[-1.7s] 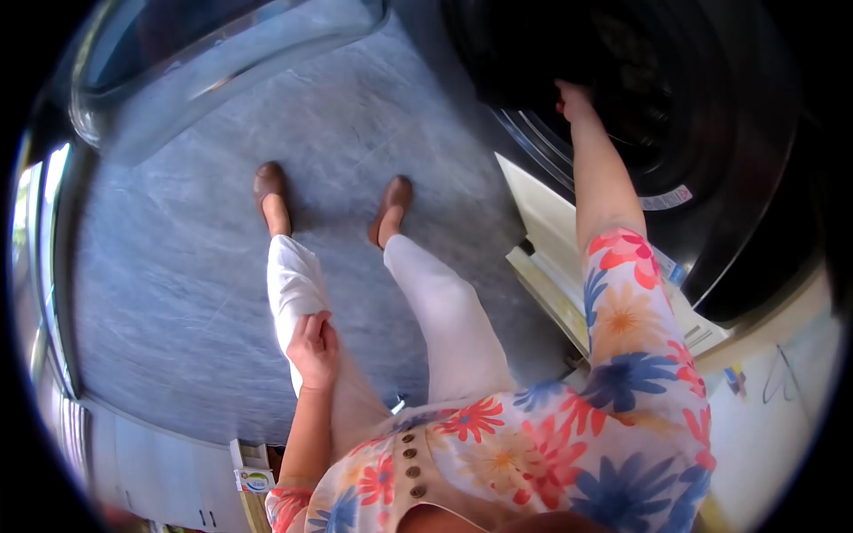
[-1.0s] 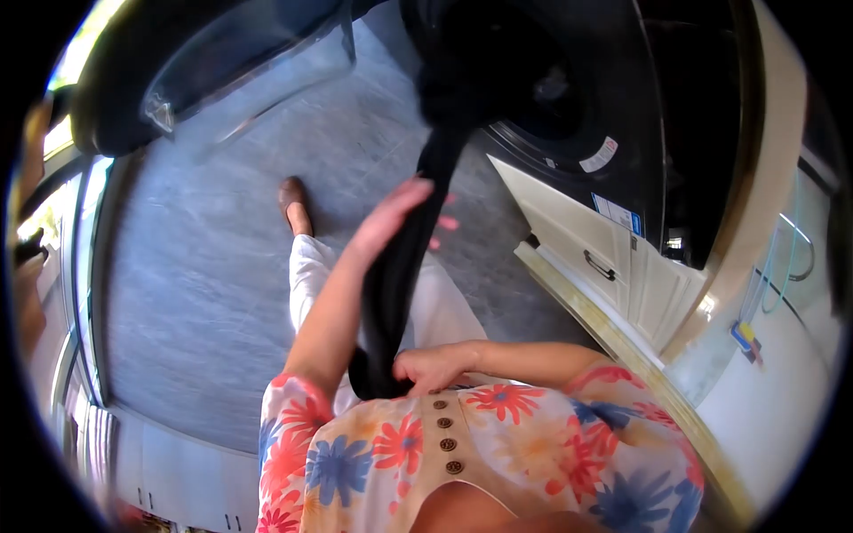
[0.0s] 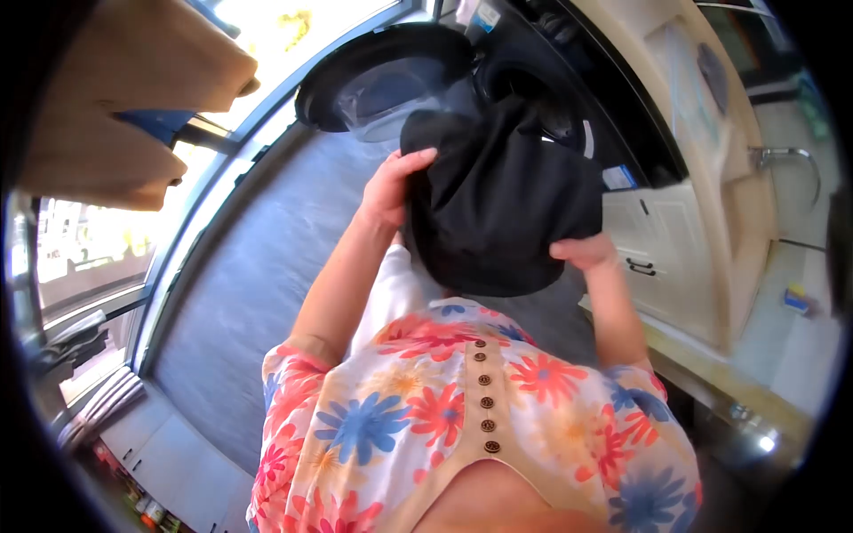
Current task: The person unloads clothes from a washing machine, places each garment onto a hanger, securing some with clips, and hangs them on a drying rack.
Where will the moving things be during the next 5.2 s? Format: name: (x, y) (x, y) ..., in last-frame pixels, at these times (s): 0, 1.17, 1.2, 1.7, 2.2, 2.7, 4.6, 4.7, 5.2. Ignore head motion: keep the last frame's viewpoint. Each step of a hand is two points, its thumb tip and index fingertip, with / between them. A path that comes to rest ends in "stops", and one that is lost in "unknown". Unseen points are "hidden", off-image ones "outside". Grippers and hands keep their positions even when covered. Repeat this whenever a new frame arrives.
black trousers: (496, 200) (521, 288) (524, 289) (529, 296) (487, 268) (572, 310) (532, 247) (518, 236) (471, 257)
left hand: (429, 154)/(441, 139) (347, 141)/(391, 115) (337, 128)/(386, 100) (477, 212)/(546, 216) (468, 231)/(502, 195) (465, 360)/(513, 358) outside (355, 37)/(379, 19) (734, 272)/(730, 270)
right hand: (551, 246)/(543, 185) (742, 349)/(757, 299) (750, 363)/(769, 304) (664, 264)/(688, 221) (578, 379)/(568, 375) (654, 257)/(630, 236) (615, 244)/(614, 221) (679, 267)/(682, 243) (451, 224)/(469, 192)

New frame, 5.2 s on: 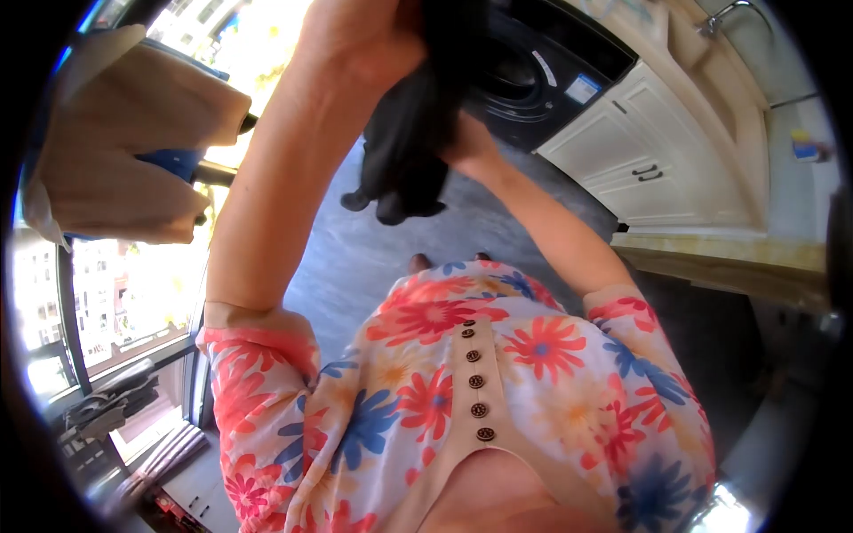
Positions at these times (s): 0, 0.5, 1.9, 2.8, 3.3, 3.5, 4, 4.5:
black trousers: (416, 120) (430, 105) (418, 121) (404, 116) (445, 78) (434, 88) (449, 84) (411, 6)
left hand: outside (239, 49)/(253, 32) (431, 42)/(446, 14) (285, 118)/(311, 102) (341, 43)/(380, 22) (307, 55)/(337, 32) (297, 51)/(324, 30) outside
right hand: (425, 139)/(432, 113) (616, 72)/(608, 73) (460, 50)/(438, 42) (555, 61)/(540, 59) outside outside outside outside

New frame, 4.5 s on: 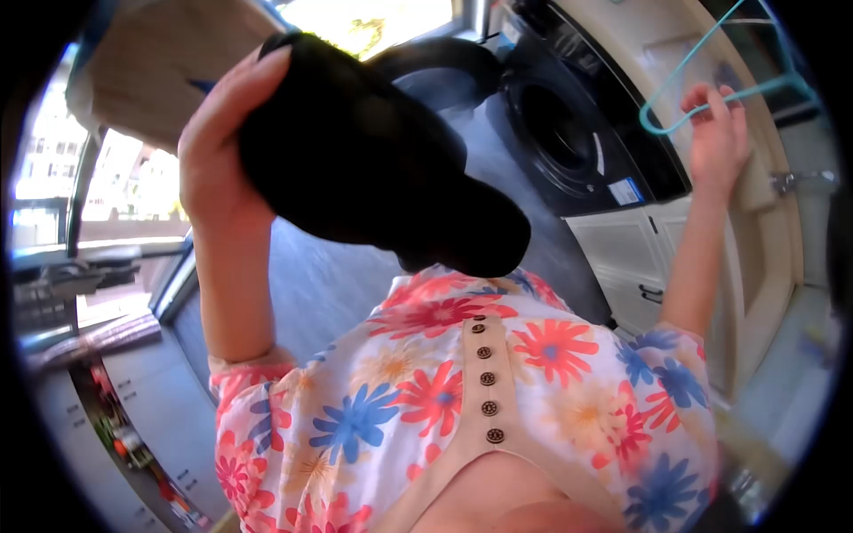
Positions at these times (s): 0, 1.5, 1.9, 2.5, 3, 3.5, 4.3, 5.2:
black trousers: (373, 160) (327, 129) (311, 144) (368, 138) (371, 134) (350, 125) (227, 196) (164, 250)
teal wire hanger: (733, 73) outside outside (368, 5) (341, 3) outside (246, 20) (218, 40)
left hand: (239, 64)/(297, 34) (194, 158)/(207, 141) (207, 122)/(221, 109) (300, 70)/(290, 28) outside/(283, 16) (208, 1)/(226, 18) (143, 191)/(126, 171) (93, 233)/(97, 215)
right hand: (725, 89)/(721, 82) outside outside outside/(363, 20) (539, 37)/(512, 44) (541, 6)/outside (178, 22)/(189, 16) (115, 57)/(133, 60)

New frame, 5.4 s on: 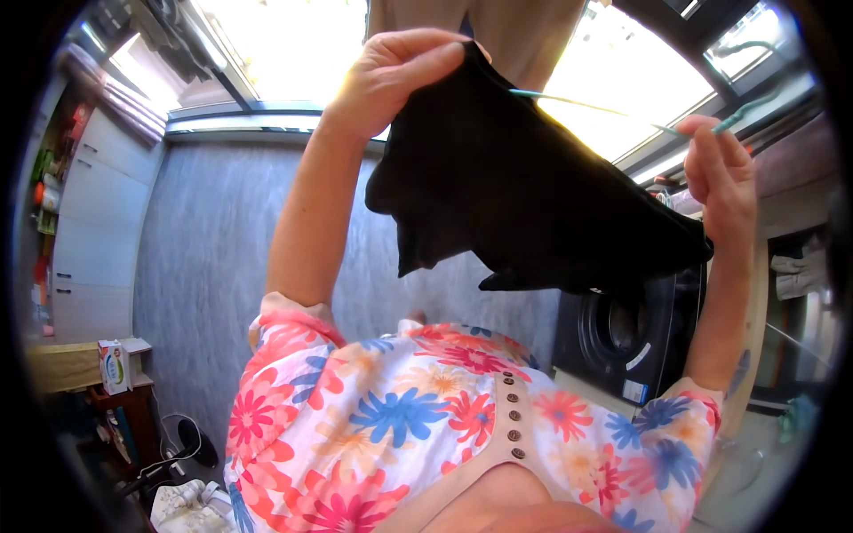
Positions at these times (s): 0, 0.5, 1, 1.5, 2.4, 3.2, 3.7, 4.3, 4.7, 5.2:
black trousers: (513, 187) (501, 135) (506, 1) outside outside outside outside hidden hidden hidden
teal wire hanger: (626, 117) (612, 12) outside outside outside hidden hidden hidden hidden hidden
light wood cabinet door with black handle: (107, 191) (107, 191) (107, 191) (107, 191) (107, 191) (107, 191) (107, 191) (107, 191) (107, 191) (124, 160)
left hand: (449, 50)/(469, 51) (381, 22)/outside outside outside outside (292, 51)/(297, 49) (287, 78)/(289, 81) (189, 149)/(192, 151) (141, 142)/(144, 143) (113, 106)/(111, 111)
right hand: (703, 132)/(680, 125) outside/(640, 18) outside unknown

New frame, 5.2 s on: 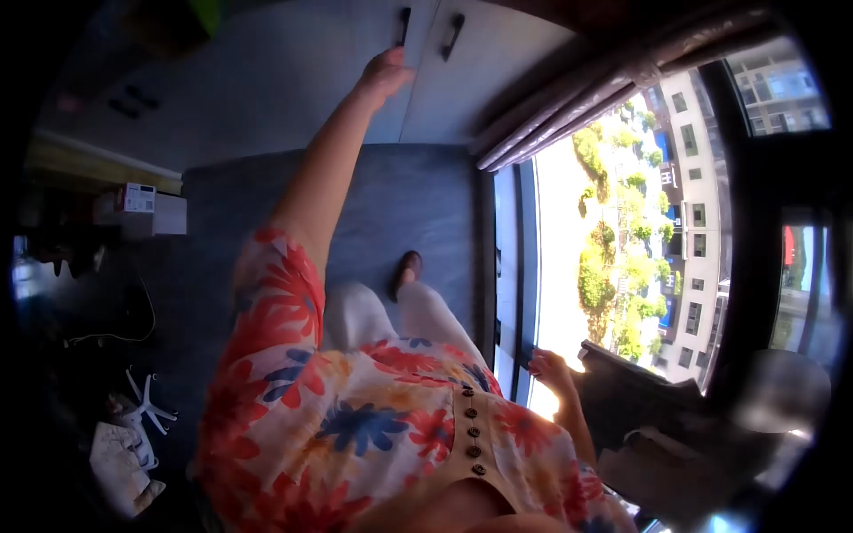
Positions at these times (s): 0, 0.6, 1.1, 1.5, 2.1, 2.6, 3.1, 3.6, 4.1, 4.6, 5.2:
light wood cabinet door with black handle: (346, 73) (330, 78) (285, 167) (261, 200) (237, 211) (234, 210) (232, 204) (232, 203) (252, 172) (319, 68) (364, 70)
metal clothes clip: hidden hidden hidden hidden hidden hidden hidden hidden (390, 59) (499, 140) (510, 288)
left hand: (421, 70)/(408, 49) (378, 130)/(376, 108) (268, 229)/(263, 220) (237, 253)/(237, 253) (244, 257)/(245, 258) (245, 257)/(245, 258) (247, 256)/(247, 257) (244, 257)/(244, 257) (236, 234)/(236, 233) (388, 98)/(382, 101) (403, 43)/(400, 48)
right hand: (536, 359)/(533, 354) (498, 245)/(494, 244) (395, 54)/(393, 58) (389, 86)/(387, 83) (389, 66)/(394, 63) (401, 66)/(402, 67) (392, 72)/(396, 73) (399, 75)/(404, 74) (390, 64)/(392, 63) (498, 153)/(501, 150) (498, 297)/(504, 297)

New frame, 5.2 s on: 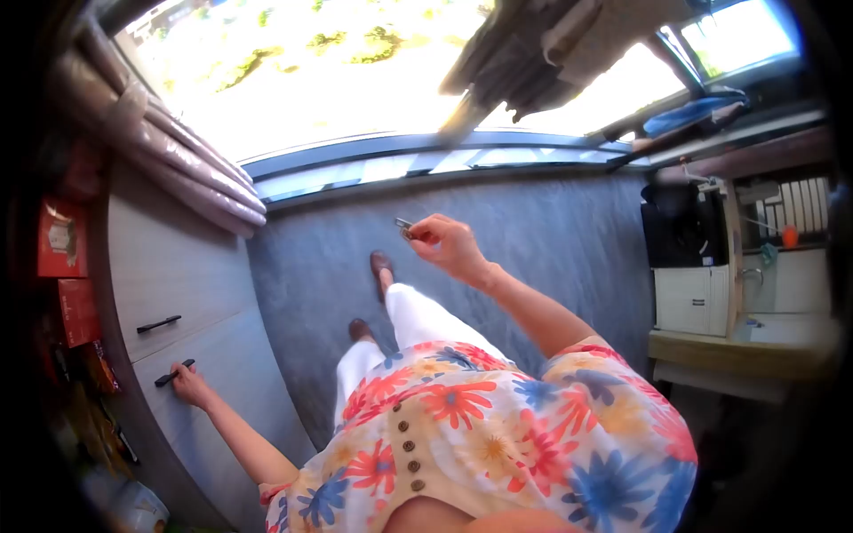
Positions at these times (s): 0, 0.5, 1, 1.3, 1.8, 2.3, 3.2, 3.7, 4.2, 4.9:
black trousers: (680, 137) (680, 137) (680, 137) (680, 137) (680, 137) (680, 137) (702, 99) (716, 105) (729, 112) (750, 126)
light wood cabinet door with black handle: (220, 400) (248, 401) stops
metal clothes clip: (404, 228) (543, 291) (651, 281) (669, 242) (709, 218) (736, 163) (762, 115) stops
left hand: (178, 366)/(181, 363) (548, 273)/(549, 268) (651, 269)/(651, 275) (666, 232)/(665, 239) (713, 219)/(708, 217) (740, 159)/(738, 157) (752, 107)/(753, 104) (754, 108)/(755, 107) (755, 107)/(756, 105) (767, 113)/(765, 106)
right hand: (416, 242)/(414, 233) (551, 303)/(548, 293) (662, 285)/(658, 279) (681, 245)/(678, 242) (713, 222)/(711, 219) (740, 168)/(737, 164) (764, 116)/(763, 113) (762, 112)/(761, 110) (761, 112)/(761, 110) (769, 114)/(767, 110)

